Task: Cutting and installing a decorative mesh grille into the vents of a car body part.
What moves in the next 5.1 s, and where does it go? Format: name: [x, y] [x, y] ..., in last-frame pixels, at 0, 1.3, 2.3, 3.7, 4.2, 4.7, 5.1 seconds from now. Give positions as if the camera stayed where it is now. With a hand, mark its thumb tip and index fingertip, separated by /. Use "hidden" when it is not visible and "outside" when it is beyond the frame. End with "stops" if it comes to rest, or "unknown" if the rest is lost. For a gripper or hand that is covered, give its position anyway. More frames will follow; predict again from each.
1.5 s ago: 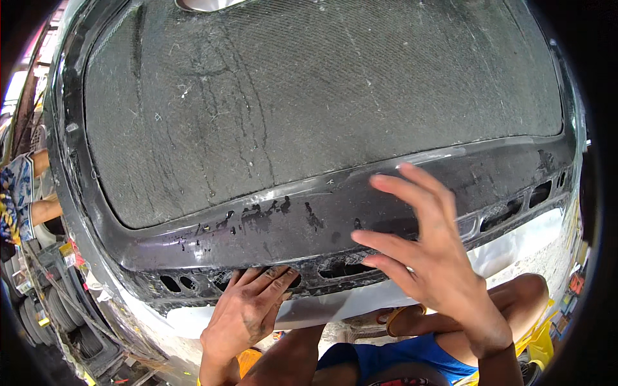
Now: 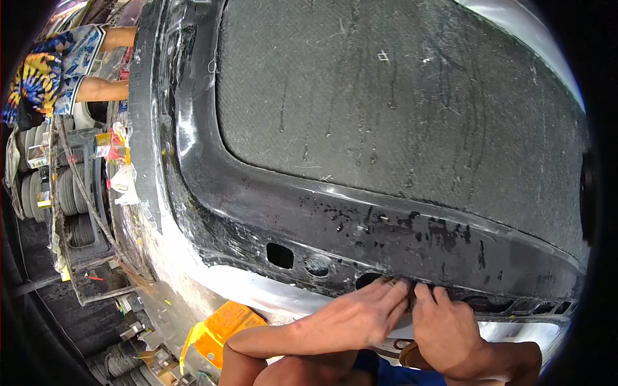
left hand: [385, 321]/[397, 298] [298, 284]/[289, 270] [261, 308]/[253, 272] [259, 300]/[266, 275] [285, 289]/[289, 274] [265, 294]/[271, 273] [350, 328]/[368, 286]
right hand: [420, 327]/[423, 307] [418, 320]/[421, 308] [411, 320]/[392, 286] [426, 342]/[414, 310] [411, 323]/[398, 287] [401, 318]/[388, 278] [397, 314]/[398, 285]

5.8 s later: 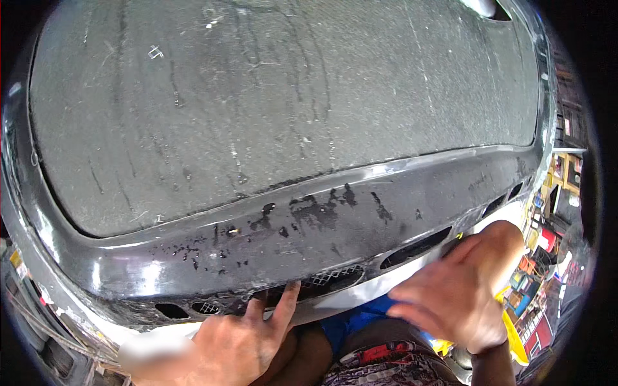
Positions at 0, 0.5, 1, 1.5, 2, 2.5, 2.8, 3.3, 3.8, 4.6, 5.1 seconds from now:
left hand: [285, 333]/[296, 287] [290, 319]/[311, 278] [289, 314]/[309, 280] [292, 310]/[311, 277] [291, 313]/[309, 279] [288, 311]/[306, 278] [295, 304]/[313, 275] [296, 313]/[313, 273] [299, 303]/[304, 255] [293, 295]/[309, 247] [287, 292]/[306, 244]
right hand: [399, 313]/[404, 284] [410, 290]/[411, 256] [396, 278]/[394, 242] [392, 272]/[389, 239] [395, 268]/[390, 233] [377, 270]/[367, 241] [380, 266]/[372, 245] [385, 270]/[374, 255] [374, 274]/[370, 258] [440, 273]/[457, 249] [386, 270]/[380, 236]

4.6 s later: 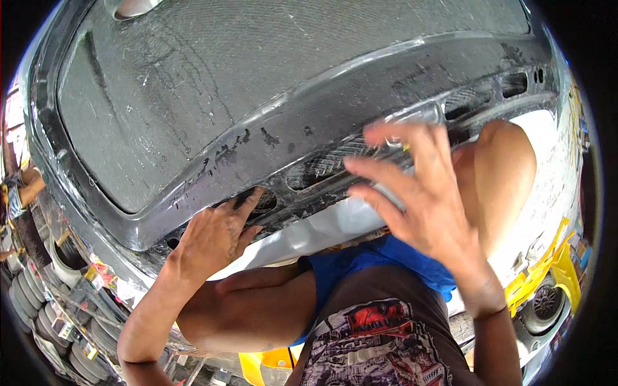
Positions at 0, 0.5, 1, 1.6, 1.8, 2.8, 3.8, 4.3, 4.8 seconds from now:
dark blue marker pen: hidden hidden hidden hidden hidden [327, 178] [324, 178] [350, 169] [322, 175]
left hand: [255, 229]/[258, 188] [251, 227]/[254, 185] [240, 229]/[240, 190] [244, 233]/[235, 206] [250, 233]/[244, 195] [257, 224]/[259, 182] stops
right hand: [364, 189]/[352, 153] [306, 192]/[290, 162] [443, 181]/[438, 147] [444, 222]/[443, 220] [486, 216]/[481, 211] [318, 180]/[303, 164] [319, 179]/[305, 164] [340, 173]/[335, 155] [323, 177]/[306, 166]

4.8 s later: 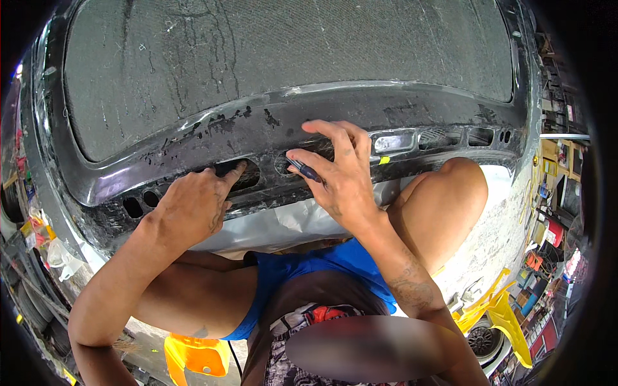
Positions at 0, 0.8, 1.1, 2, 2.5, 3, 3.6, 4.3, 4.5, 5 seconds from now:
dark blue marker pen: [304, 169] [305, 171] [335, 157] [310, 153] [341, 187] hidden hidden [332, 187] [297, 203] [221, 237]
left hand: [221, 206]/[237, 164] [220, 207]/[236, 166] [223, 209]/[236, 168] [222, 216]/[232, 185] [226, 213]/[240, 177] [226, 215]/[240, 176] [222, 224]/[217, 187] [272, 280]/[267, 235] [281, 273]/[268, 234] [230, 257]/[210, 259]
right hand: [303, 172]/[294, 155] [309, 174]/[293, 156] [324, 166]/[323, 149] [305, 164]/[308, 144] [329, 190]/[316, 163] [320, 191]/[303, 170] [322, 188]/[307, 173] [315, 203]/[314, 183] [283, 226]/[291, 213] [243, 238]/[224, 186]

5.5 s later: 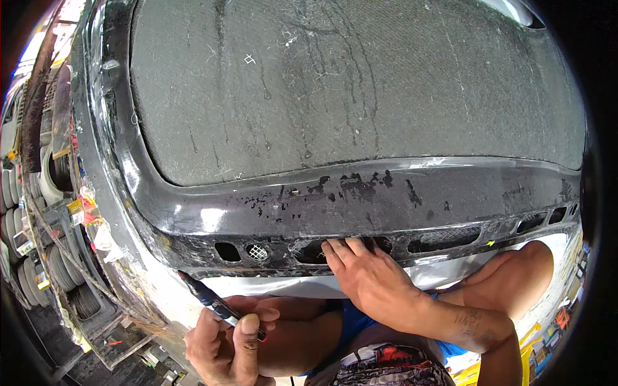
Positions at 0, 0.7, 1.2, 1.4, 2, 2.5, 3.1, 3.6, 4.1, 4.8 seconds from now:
dark blue marker pen: [218, 305] [207, 269] [243, 256] [239, 257] [249, 255] [203, 266] [220, 260] [220, 261] [224, 260] [226, 263]
left hand: [255, 315]/[251, 304] [211, 269]/[224, 270] [267, 259]/[244, 243] [256, 255]/[235, 246] [265, 251]/[250, 243] [203, 267]/[197, 262] [233, 256]/[227, 252] [231, 257]/[229, 253] [239, 254]/[236, 253] [240, 259]/[231, 255]
right hand: [344, 276]/[334, 246] [352, 269]/[336, 243] [363, 275]/[338, 243] [362, 276]/[337, 243] [347, 276]/[326, 249] [346, 278]/[325, 253] [346, 280]/[328, 257] [343, 281]/[324, 257] [347, 280]/[326, 258] [346, 282]/[323, 262]

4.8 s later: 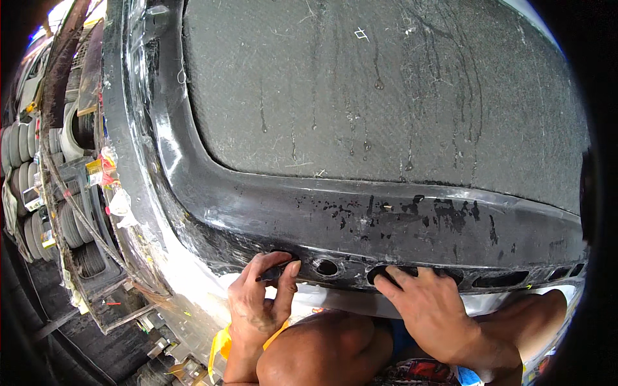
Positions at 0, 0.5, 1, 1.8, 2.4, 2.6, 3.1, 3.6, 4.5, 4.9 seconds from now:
dark blue marker pen: [275, 270] [249, 273] [271, 272] [268, 270] [269, 268] [272, 269] [245, 267] [310, 279] [293, 277] [286, 283]
left hand: [293, 267]/[283, 261] [258, 265]/[252, 262] [285, 269]/[275, 261] [283, 266]/[272, 258] [288, 265]/[281, 258] [292, 263]/[287, 258] [253, 271]/[253, 265] [321, 280]/[314, 261] [311, 278]/[299, 263] [306, 279]/[293, 263]
right hand: [400, 304]/[380, 280] [397, 306]/[378, 281] [398, 308]/[379, 282] [408, 302]/[383, 280] [400, 301]/[382, 278] [404, 303]/[382, 281] [396, 303]/[379, 276] [399, 303]/[380, 274] [382, 306]/[376, 280] [378, 306]/[369, 279]

